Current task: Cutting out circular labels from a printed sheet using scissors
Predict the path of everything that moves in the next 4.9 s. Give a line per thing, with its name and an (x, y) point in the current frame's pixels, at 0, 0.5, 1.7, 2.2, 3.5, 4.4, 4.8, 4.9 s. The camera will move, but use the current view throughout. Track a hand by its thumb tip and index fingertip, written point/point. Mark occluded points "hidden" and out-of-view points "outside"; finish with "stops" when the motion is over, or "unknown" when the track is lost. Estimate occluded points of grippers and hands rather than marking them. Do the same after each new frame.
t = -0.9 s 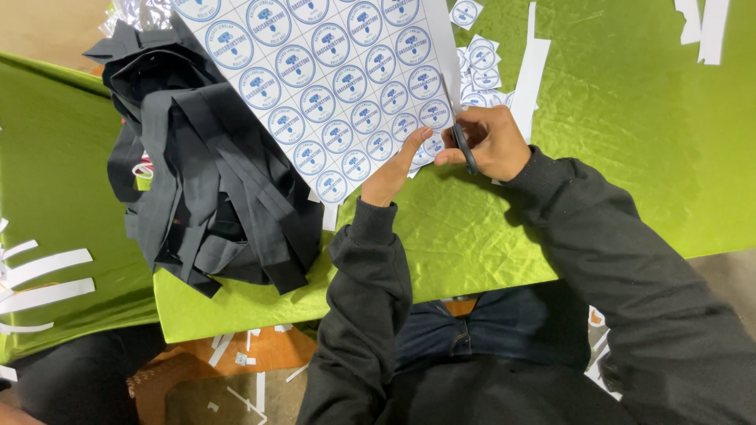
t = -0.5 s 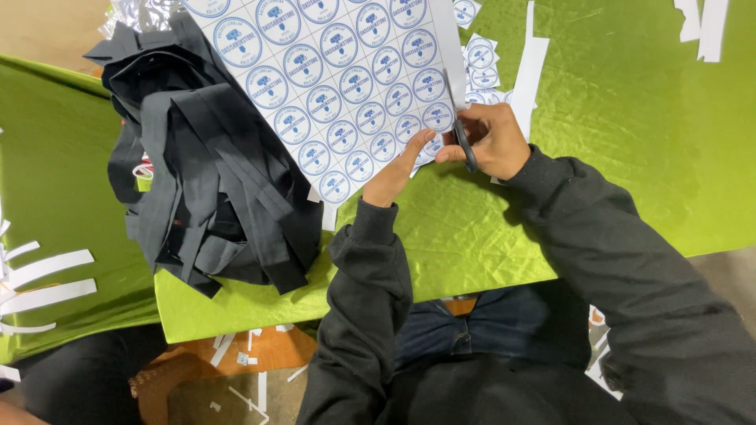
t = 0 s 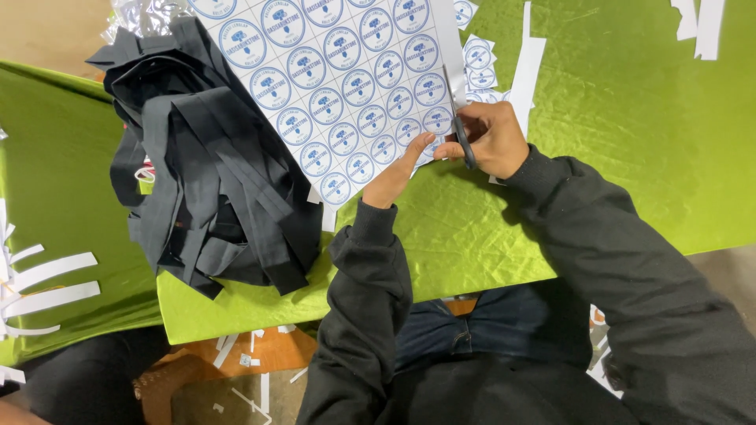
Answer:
white sheet of round blue labels: (346, 77) (353, 79) (360, 87) (359, 88) (359, 105) (358, 117) (358, 122) (359, 125)
left hand: (430, 138)/(427, 128) (429, 159)/(430, 133) (433, 160)/(434, 145) (446, 140)/(416, 121) (441, 180)/(424, 170) (428, 198)/(437, 196) (426, 209)/(436, 204) (426, 211)/(435, 205)
right hand: (433, 147)/(450, 134) (431, 147)/(454, 139) (427, 141)/(452, 136) (424, 142)/(448, 135) (418, 146)/(431, 110) (413, 148)/(426, 117) stops

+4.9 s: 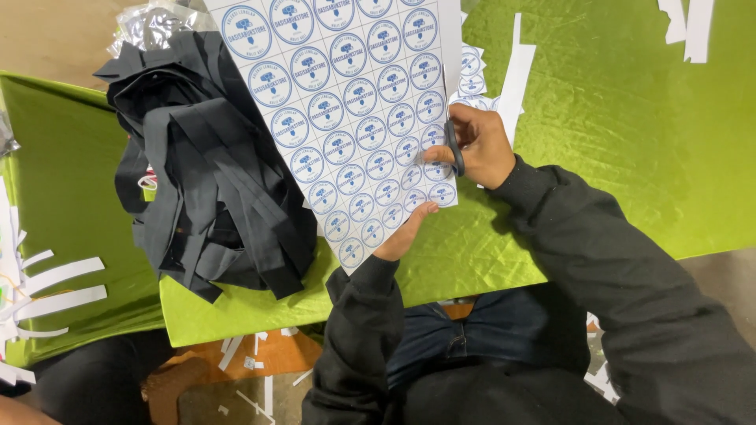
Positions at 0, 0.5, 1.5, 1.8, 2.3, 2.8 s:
white sheet of round blue labels: (359, 129) (361, 131) (363, 139) (368, 142) (372, 149) (375, 158)
left hand: (427, 213)/(436, 207) (432, 218)/(439, 214) (440, 229)/(436, 222) (444, 239)/(439, 232) (435, 242)/(446, 243) (425, 257)/(439, 248)
right hand: (415, 152)/(425, 121) (413, 155)/(424, 122) (417, 152)/(428, 120) (420, 151)/(431, 120) (420, 151)/(431, 121) (431, 153)/(432, 116)

